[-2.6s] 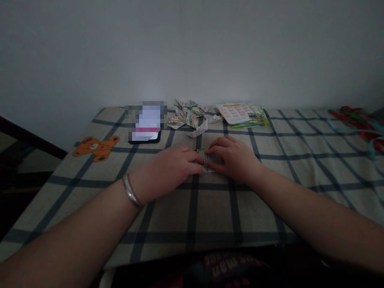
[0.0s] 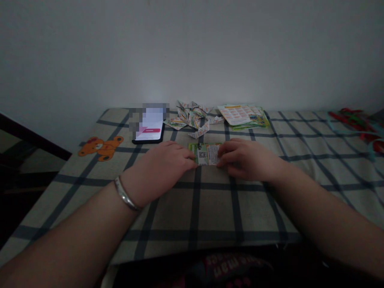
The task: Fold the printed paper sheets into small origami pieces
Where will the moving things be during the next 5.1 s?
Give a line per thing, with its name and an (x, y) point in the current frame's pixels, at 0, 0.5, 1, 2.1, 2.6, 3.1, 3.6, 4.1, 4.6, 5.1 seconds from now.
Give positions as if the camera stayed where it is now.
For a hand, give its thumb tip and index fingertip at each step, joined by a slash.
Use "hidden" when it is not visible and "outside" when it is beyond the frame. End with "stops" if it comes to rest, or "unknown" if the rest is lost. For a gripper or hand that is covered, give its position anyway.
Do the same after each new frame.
small folded green and white printed paper: (203, 154) (202, 154) (202, 154) (204, 152) (209, 159) (213, 161) stops
left hand: (186, 168)/(194, 170) (184, 166)/(187, 171) (184, 165)/(185, 169) (191, 162)/(192, 161) (193, 163)/(196, 163) (197, 167)/(199, 166) (196, 171)/(202, 168) (196, 172)/(202, 169) (194, 169)/(201, 169) (194, 170)/(198, 170)
right hand: (227, 167)/(218, 169) (235, 167)/(225, 170) (232, 165)/(229, 165) (221, 165)/(212, 158) (228, 171)/(225, 173) (224, 168)/(219, 168) (236, 168)/(224, 168) (223, 159)/(215, 160) (215, 157)/(210, 153) (215, 166)/(208, 161)

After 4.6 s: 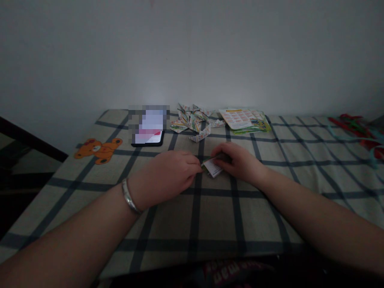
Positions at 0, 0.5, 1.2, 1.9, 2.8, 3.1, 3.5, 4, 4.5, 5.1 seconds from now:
left hand: (194, 174)/(201, 174) (195, 175)/(199, 175) (193, 168)/(198, 169) (195, 174)/(199, 173) (196, 175)/(203, 173) (198, 177)/(202, 175) (198, 178)/(210, 176) stops
right hand: (216, 161)/(211, 158) (216, 171)/(209, 166) (218, 172)/(210, 170) (217, 173)/(209, 170) (217, 173)/(211, 171) (217, 172)/(215, 168) (218, 173)/(214, 169) (218, 180)/(212, 181) (220, 183)/(214, 184) (221, 183)/(215, 184)

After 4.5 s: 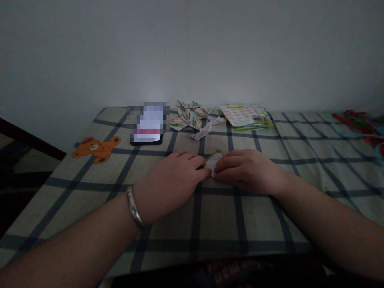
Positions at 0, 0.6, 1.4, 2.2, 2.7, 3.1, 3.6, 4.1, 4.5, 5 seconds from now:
small folded green and white printed paper: (215, 164) (215, 164) (215, 164) (216, 164) (216, 164) (217, 164) (216, 166) (215, 165) (216, 164) (214, 153)
left hand: (201, 176)/(210, 175) (201, 176)/(210, 175) (199, 182)/(211, 179) (199, 179)/(213, 177) (198, 178)/(214, 176) (197, 180)/(214, 178) (196, 172)/(204, 170) (197, 164)/(199, 165) (196, 162)/(201, 159) (199, 158)/(206, 150)
right hand: (221, 181)/(216, 182) (223, 182)/(216, 183) (222, 180)/(217, 180) (234, 167)/(228, 169) (238, 164)/(233, 166) (237, 157)/(234, 158) (220, 171)/(211, 158) (218, 173)/(210, 151) (222, 163)/(212, 151) (227, 158)/(223, 159)

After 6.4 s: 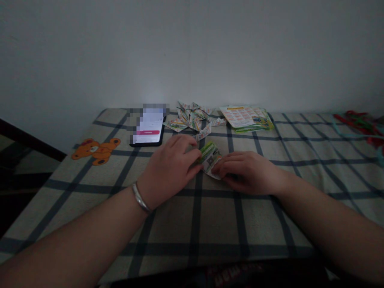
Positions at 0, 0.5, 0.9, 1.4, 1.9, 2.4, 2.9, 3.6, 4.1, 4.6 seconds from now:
left hand: (200, 164)/(200, 159) (204, 176)/(208, 177) (204, 176)/(210, 177) (206, 176)/(212, 179) (207, 180)/(216, 176) (208, 184)/(217, 178) (209, 184)/(217, 176) (208, 185)/(216, 177) (209, 183)/(218, 177) (210, 181)/(217, 178)
right hand: (226, 179)/(218, 182) (230, 172)/(225, 173) (224, 163)/(223, 165) (222, 161)/(223, 163) (222, 161)/(223, 162) (222, 161)/(224, 162) (223, 166)/(219, 166) (223, 174)/(218, 175) (230, 171)/(226, 172) (235, 168)/(230, 171)

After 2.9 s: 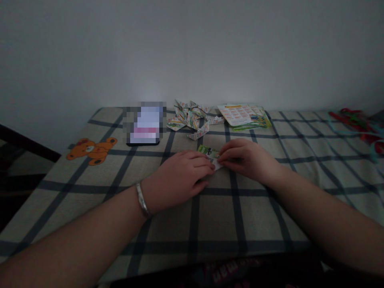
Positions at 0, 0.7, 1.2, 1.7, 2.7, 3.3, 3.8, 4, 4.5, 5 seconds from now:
left hand: (208, 182)/(216, 174) (207, 183)/(214, 175) (208, 181)/(216, 175) (209, 179)/(216, 176) (203, 181)/(212, 178) (204, 176)/(206, 175) (206, 175)/(203, 173) (205, 171)/(203, 170) (202, 165)/(204, 163) (202, 162)/(204, 161)
right hand: (221, 164)/(218, 165) (222, 172)/(216, 173) (228, 169)/(224, 170) (233, 166)/(228, 169) (235, 163)/(234, 163) (227, 164)/(223, 163) (217, 170)/(219, 169) (216, 171)/(216, 166) (219, 165)/(217, 162) (222, 160)/(216, 158)

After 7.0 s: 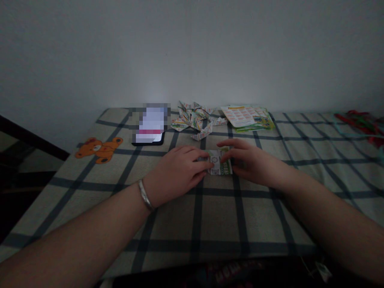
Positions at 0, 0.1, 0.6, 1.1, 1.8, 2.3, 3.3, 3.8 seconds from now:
left hand: (205, 172)/(213, 167) (205, 172)/(213, 168) (206, 177)/(214, 178) (206, 181)/(215, 179) (207, 179)/(215, 177) (209, 180)/(219, 173) (209, 184)/(219, 173) (210, 186)/(219, 175)
right hand: (236, 165)/(223, 166) (234, 168)/(223, 169) (231, 172)/(226, 174) (229, 170)/(225, 170) (222, 158)/(223, 161) (220, 158)/(221, 159) (220, 160)/(221, 160) (224, 165)/(222, 166)

